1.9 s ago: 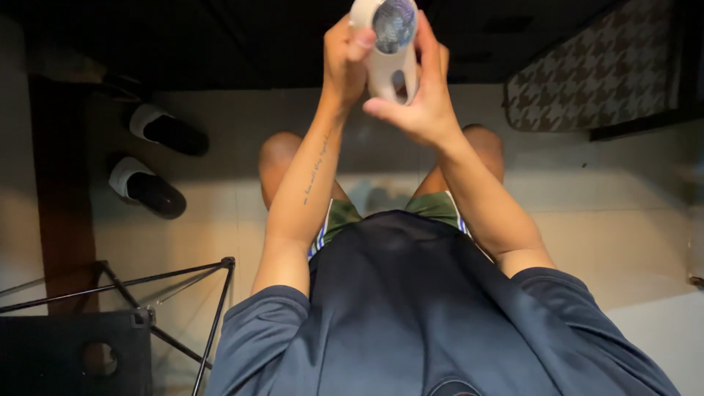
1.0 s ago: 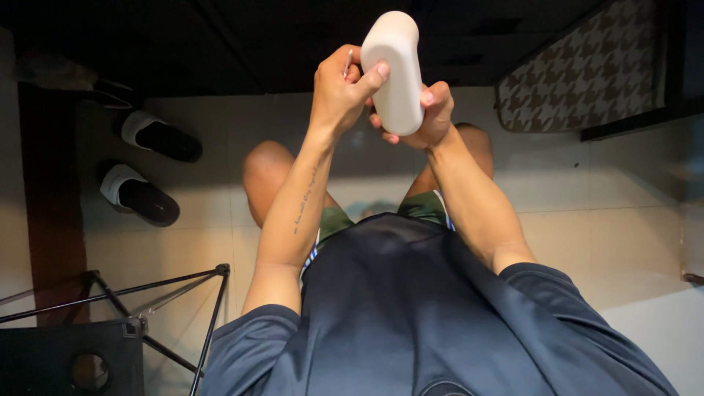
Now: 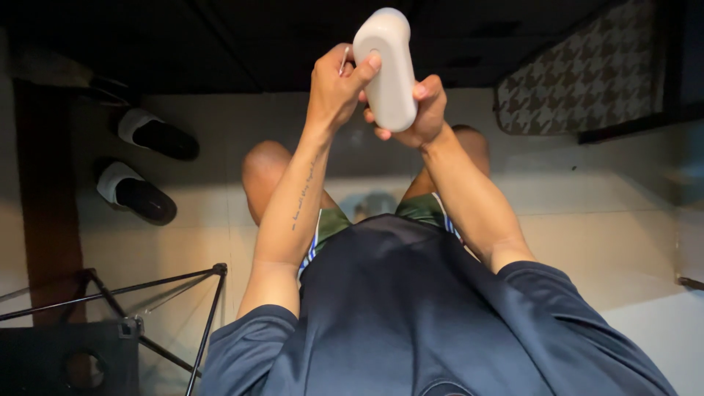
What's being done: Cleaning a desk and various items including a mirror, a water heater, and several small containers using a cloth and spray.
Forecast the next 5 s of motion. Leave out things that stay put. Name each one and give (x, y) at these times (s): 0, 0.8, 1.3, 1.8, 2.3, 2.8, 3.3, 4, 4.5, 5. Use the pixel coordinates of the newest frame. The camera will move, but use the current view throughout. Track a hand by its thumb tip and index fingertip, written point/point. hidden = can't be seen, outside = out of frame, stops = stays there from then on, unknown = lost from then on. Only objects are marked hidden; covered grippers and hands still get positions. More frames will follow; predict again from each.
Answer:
white electric lint remover: (385, 69) (364, 79) (351, 77) (344, 78) (344, 88) (283, 88) (273, 84) (275, 76) hidden hidden
black drawer: hidden (311, 66) (323, 78) (316, 74) (313, 107) (319, 119) (314, 117) (305, 104) (314, 63) (308, 55)
small white scrap of tissue: (343, 61) (302, 63) hidden hidden hidden (306, 165) (295, 164) (282, 150) hidden hidden
left hand: (377, 58)/(367, 64) (310, 64)/(315, 59) (318, 59)/(324, 56) (321, 92)/(323, 89) (311, 144)/(317, 141) (311, 163)/(316, 162) (301, 162)/(304, 160) (290, 145)/(283, 145) (293, 77)/(294, 81) (300, 73)/(296, 66)
right hand: (419, 89)/(367, 70) (351, 105)/(364, 76) (339, 97)/(354, 77) (331, 98)/(346, 81) (333, 105)/(347, 87) (274, 97)/(291, 93) (274, 97)/(285, 82) (361, 143)/(353, 146) (369, 63)/(362, 60) (347, 58)/(351, 72)

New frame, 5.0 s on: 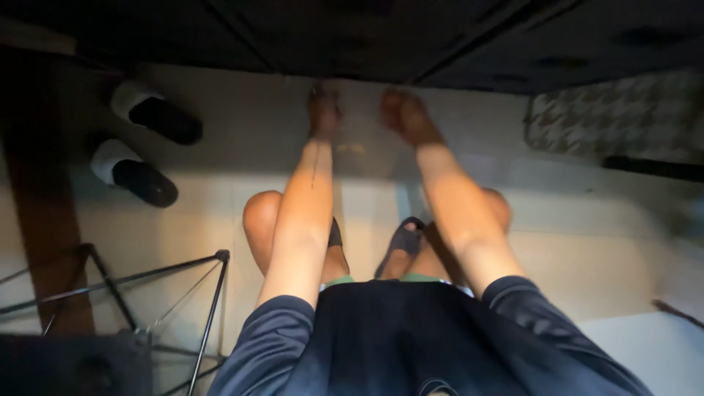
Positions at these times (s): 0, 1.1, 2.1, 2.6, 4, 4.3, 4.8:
left hand: (335, 90)/(330, 79) outside outside outside outside outside outside

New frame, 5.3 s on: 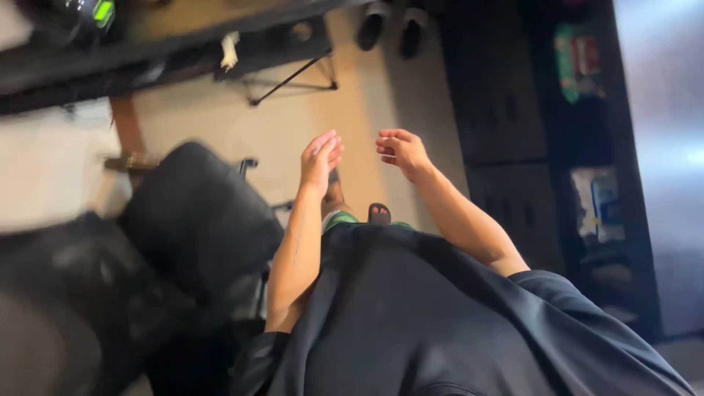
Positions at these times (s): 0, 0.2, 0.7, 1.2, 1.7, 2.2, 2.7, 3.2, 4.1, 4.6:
left hand: (333, 141)/(335, 133) (359, 97)/(362, 91) (481, 22)/(486, 21) outside outside outside outside outside outside outside
right hand: (384, 140)/(381, 134) (413, 109)/(412, 103) (518, 75)/(520, 71) outside outside outside outside outside outside outside

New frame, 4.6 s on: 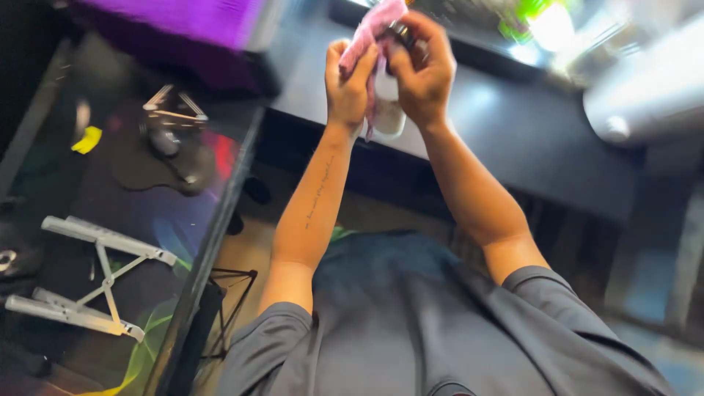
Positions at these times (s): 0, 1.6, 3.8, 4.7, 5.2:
pink cleaning cloth: (370, 38) (397, 129) (327, 54) (449, 120) (345, 78)
spray bottle with black nozzle: (388, 93) (485, 214) hidden hidden hidden
left hand: (369, 51)/(358, 45) (386, 109)/(391, 106) (349, 87)/(328, 44) (464, 143)/(471, 107) (344, 124)/(328, 83)
right hand: (392, 45)/(407, 19) (513, 184)/(514, 190) (421, 47)/(444, 34) (462, 150)/(476, 140) (339, 107)/(345, 85)

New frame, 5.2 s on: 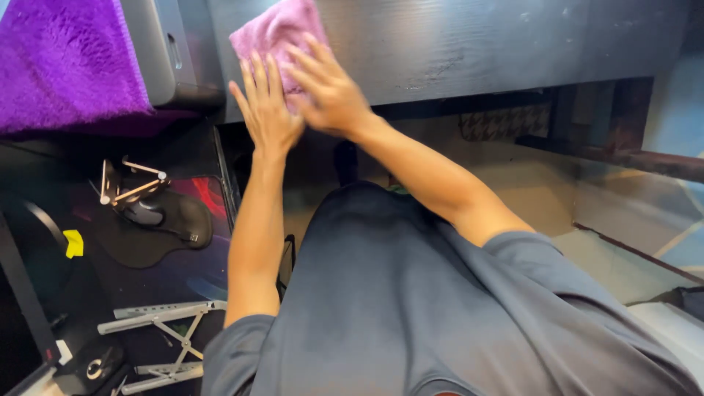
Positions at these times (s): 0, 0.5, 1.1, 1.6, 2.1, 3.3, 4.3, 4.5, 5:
pink cleaning cloth: (282, 46) (399, 57) (356, 62) hidden hidden (567, 20) (548, 20) (703, 4) (690, 16)
left hand: (308, 95)/(264, 55) (317, 117)/(309, 102) (375, 103)/(362, 71) (346, 99)/(343, 89) (273, 160)/(256, 150) (415, 62)/(415, 46) (534, 42)/(536, 24) (533, 44)/(532, 28) (555, 45)/(556, 28)
right hand: (294, 94)/(288, 64) (371, 80)/(367, 47) (337, 95)/(329, 63) unknown

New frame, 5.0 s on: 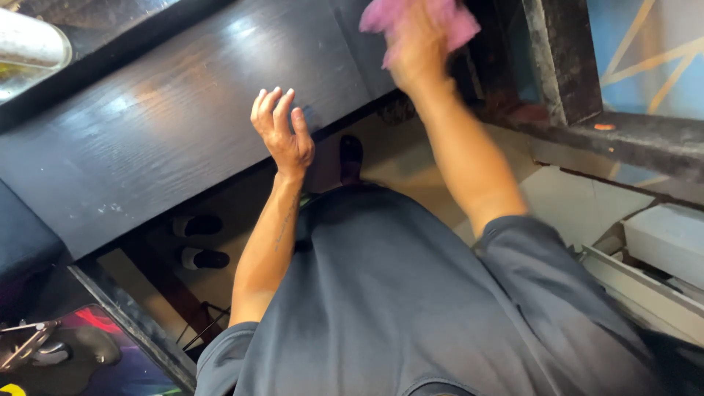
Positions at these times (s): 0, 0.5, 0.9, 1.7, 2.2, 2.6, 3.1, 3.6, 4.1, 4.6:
pink cleaning cloth: (420, 22) (282, 63) (231, 156) (202, 206) (331, 149) (430, 196) (529, 250) (447, 265) (439, 192) (92, 195)
left hand: (296, 108)/(289, 92) (246, 146)/(236, 133) (199, 187)/(186, 179) (108, 190)/(101, 179) (298, 156)/(301, 147) (397, 168)/(400, 168) (542, 223)/(549, 214) (450, 224)/(453, 226) (387, 163)/(389, 160) (27, 227)/(35, 231)
right hand: (383, 32)/(384, 27) (271, 95)/(256, 75) (240, 181)/(212, 176) (194, 199)/(199, 203) (369, 139)/(354, 141) (473, 214)/(478, 212) (572, 270)/(582, 264) (483, 290)/(483, 283) (504, 213)/(508, 209) (329, 112)/(324, 113)

